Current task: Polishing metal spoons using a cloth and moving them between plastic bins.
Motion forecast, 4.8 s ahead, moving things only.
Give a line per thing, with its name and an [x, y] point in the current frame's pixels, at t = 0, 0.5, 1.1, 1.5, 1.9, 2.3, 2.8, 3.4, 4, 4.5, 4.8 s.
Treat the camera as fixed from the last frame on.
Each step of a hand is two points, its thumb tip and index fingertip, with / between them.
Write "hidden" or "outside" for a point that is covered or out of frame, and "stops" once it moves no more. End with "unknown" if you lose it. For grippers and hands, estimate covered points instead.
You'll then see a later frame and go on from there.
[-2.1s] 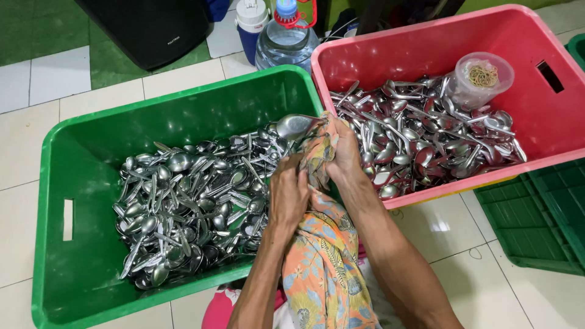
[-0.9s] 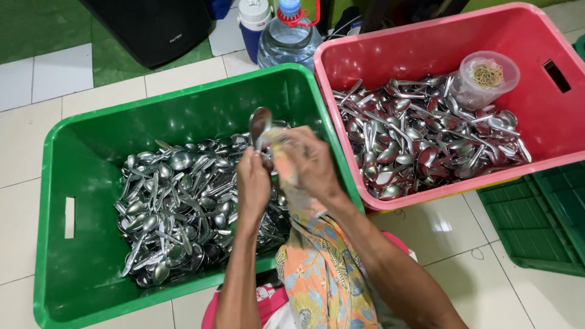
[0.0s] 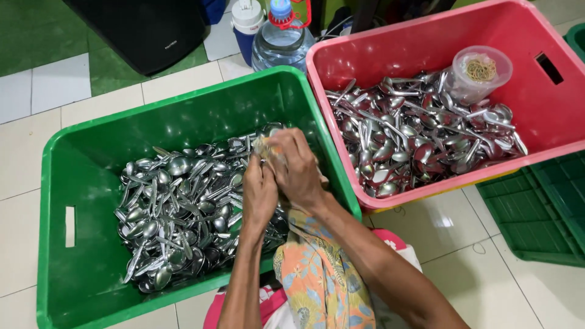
orange floral cloth: [318, 260] [318, 251] [317, 270] [315, 266] [318, 273] [317, 249] [316, 258] [317, 261] [317, 262] [312, 251] [315, 251]
metal spoon: [262, 157] [289, 153] [268, 202] [237, 176] [223, 182] [265, 161] [257, 154] [270, 146] [229, 153] [235, 153] [268, 161]
left hand: [269, 170]/[277, 159] [286, 173]/[294, 161] [248, 152]/[270, 145] [222, 152]/[242, 142] [190, 163]/[209, 157] [250, 163]/[254, 155] [257, 162]/[259, 156] [254, 148]/[263, 138] [224, 158]/[238, 141] [226, 151]/[241, 155] [271, 164]/[274, 165]
right hand: [269, 150]/[266, 141] [285, 129]/[286, 138] [252, 181]/[267, 191] [249, 183]/[233, 164] [253, 200]/[234, 194] [279, 128]/[285, 144] [268, 141]/[267, 119] [264, 153]/[264, 164] [250, 189]/[241, 176] [285, 139]/[277, 136] [265, 151]/[269, 151]

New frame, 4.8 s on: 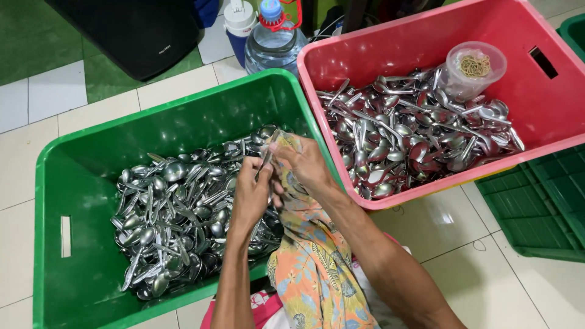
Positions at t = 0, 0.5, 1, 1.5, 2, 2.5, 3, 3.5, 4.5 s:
orange floral cloth: [313, 251] [314, 266] [312, 277] [308, 262] [309, 249] [310, 247] [311, 246] [311, 247] [309, 264]
metal spoon: [265, 163] [261, 148] [248, 126] hidden hidden hidden hidden hidden hidden
left hand: [268, 165]/[272, 166] [255, 167]/[260, 165] [247, 150]/[254, 136] [248, 198]/[232, 193] [248, 211]/[232, 196] [252, 201]/[247, 197] [246, 200]/[247, 204] [244, 199]/[246, 202] [228, 157]/[234, 154]
right hand: [261, 152]/[266, 152] [263, 159]/[262, 143] [260, 204]/[262, 187] [272, 185]/[267, 176] [274, 165]/[275, 144] [273, 171]/[262, 155] [272, 174]/[261, 161] [276, 177]/[264, 161] [250, 167]/[243, 146]

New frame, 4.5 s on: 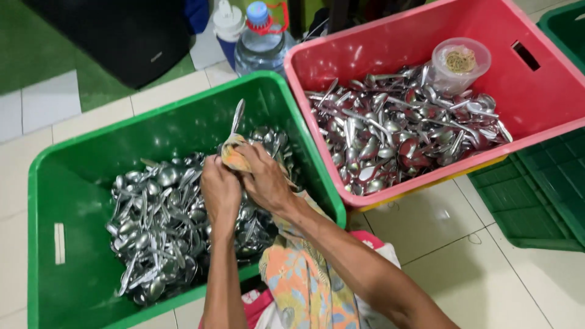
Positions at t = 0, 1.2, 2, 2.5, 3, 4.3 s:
orange floral cloth: [302, 265] [307, 260] [306, 254] [308, 242] [308, 246] [302, 262]
metal spoon: [235, 128] [253, 167] [264, 137] [271, 169] [257, 154] [218, 145]
left hand: [219, 162]/[225, 159] [240, 179]/[249, 170] [245, 170]/[251, 167] [259, 180]/[270, 180] [295, 182]/[252, 162] [217, 166]/[225, 162]
right hand: [241, 170]/[233, 150] [270, 145]/[268, 133] [267, 154]/[265, 145] [288, 128]/[290, 122] [292, 138]/[285, 136] [274, 159]/[267, 146]

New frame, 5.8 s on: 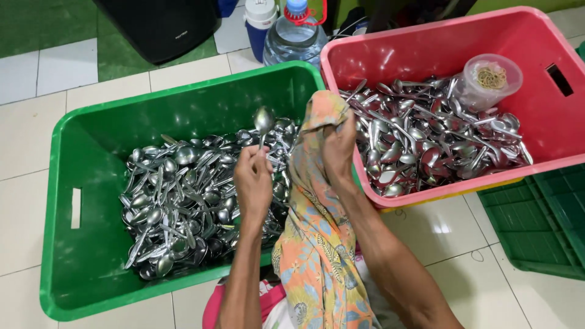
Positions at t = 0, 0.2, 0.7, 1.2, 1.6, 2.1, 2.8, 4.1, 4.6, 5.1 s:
orange floral cloth: [318, 233] [313, 255] [320, 250] [320, 246] [317, 250] [314, 254] [313, 243] [313, 258] stops
metal spoon: [262, 135] [262, 155] [292, 161] [306, 156] [276, 132] [259, 142] [235, 156] [229, 145] [220, 127] [231, 135]
left hand: [260, 154]/[270, 151] [268, 165]/[273, 159] [291, 169]/[293, 163] [303, 164]/[312, 180] [275, 157]/[284, 165] [248, 138]/[264, 130] [217, 152]/[222, 143] [250, 144]/[255, 131] [215, 139]/[241, 123] [243, 150]/[253, 138]
right hand: [326, 123]/[330, 109] [279, 150]/[274, 128] [307, 136]/[301, 134] [321, 129]/[311, 109] [293, 151]/[278, 139] [264, 171]/[258, 170] [284, 142]/[279, 140] [267, 165]/[258, 153] [261, 176]/[249, 159] [272, 159]/[272, 165]

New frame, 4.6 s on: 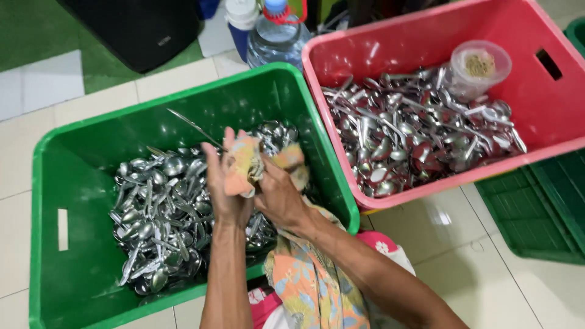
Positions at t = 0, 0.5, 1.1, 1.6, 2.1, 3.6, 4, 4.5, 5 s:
orange floral cloth: [309, 263] [308, 265] [312, 254] [311, 237] [315, 228] [313, 235] [314, 245] [312, 228] [311, 254]
metal spoon: [206, 135] [219, 142] [275, 145] [282, 160] [250, 143] [286, 162] [268, 165] [244, 132] [262, 113]
left hand: [200, 148]/[228, 130] [232, 156]/[242, 144] [273, 166]/[281, 168] [263, 156]/[291, 164] [269, 159]/[266, 165] [278, 168]/[289, 165] [276, 169]/[275, 172] [230, 165]/[241, 166] [256, 158]/[258, 142]
right hand: [251, 182]/[238, 166] [261, 164]/[262, 169] [273, 146]/[276, 151] [309, 115]/[305, 113] [329, 112]/[331, 116] [294, 127]/[292, 129] [265, 153]/[268, 157] [348, 113]/[338, 116] [269, 158]/[264, 152]

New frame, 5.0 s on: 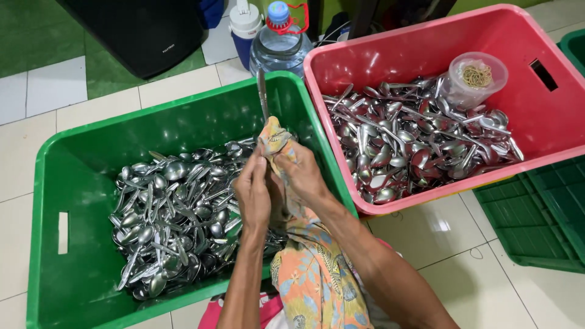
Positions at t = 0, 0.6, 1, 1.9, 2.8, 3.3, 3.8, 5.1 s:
orange floral cloth: [313, 256] [311, 257] [310, 257] [314, 262] [316, 242] [313, 256] stops
metal spoon: [266, 114] [231, 132] [220, 136] [221, 148] [282, 146] [235, 138] [235, 134] hidden
left hand: [260, 159]/[262, 143] [242, 153]/[253, 135] [229, 152]/[238, 144] [230, 159]/[244, 148] [274, 179]/[295, 175] [241, 150]/[255, 149] [227, 154]/[241, 151] [230, 165]/[236, 178]
right hand: [272, 159]/[268, 153] [258, 172]/[250, 176] [258, 173]/[250, 181] [239, 169]/[249, 178] [305, 121]/[301, 134] [262, 150]/[255, 160] [268, 151]/[267, 176] [295, 141]/[288, 143]

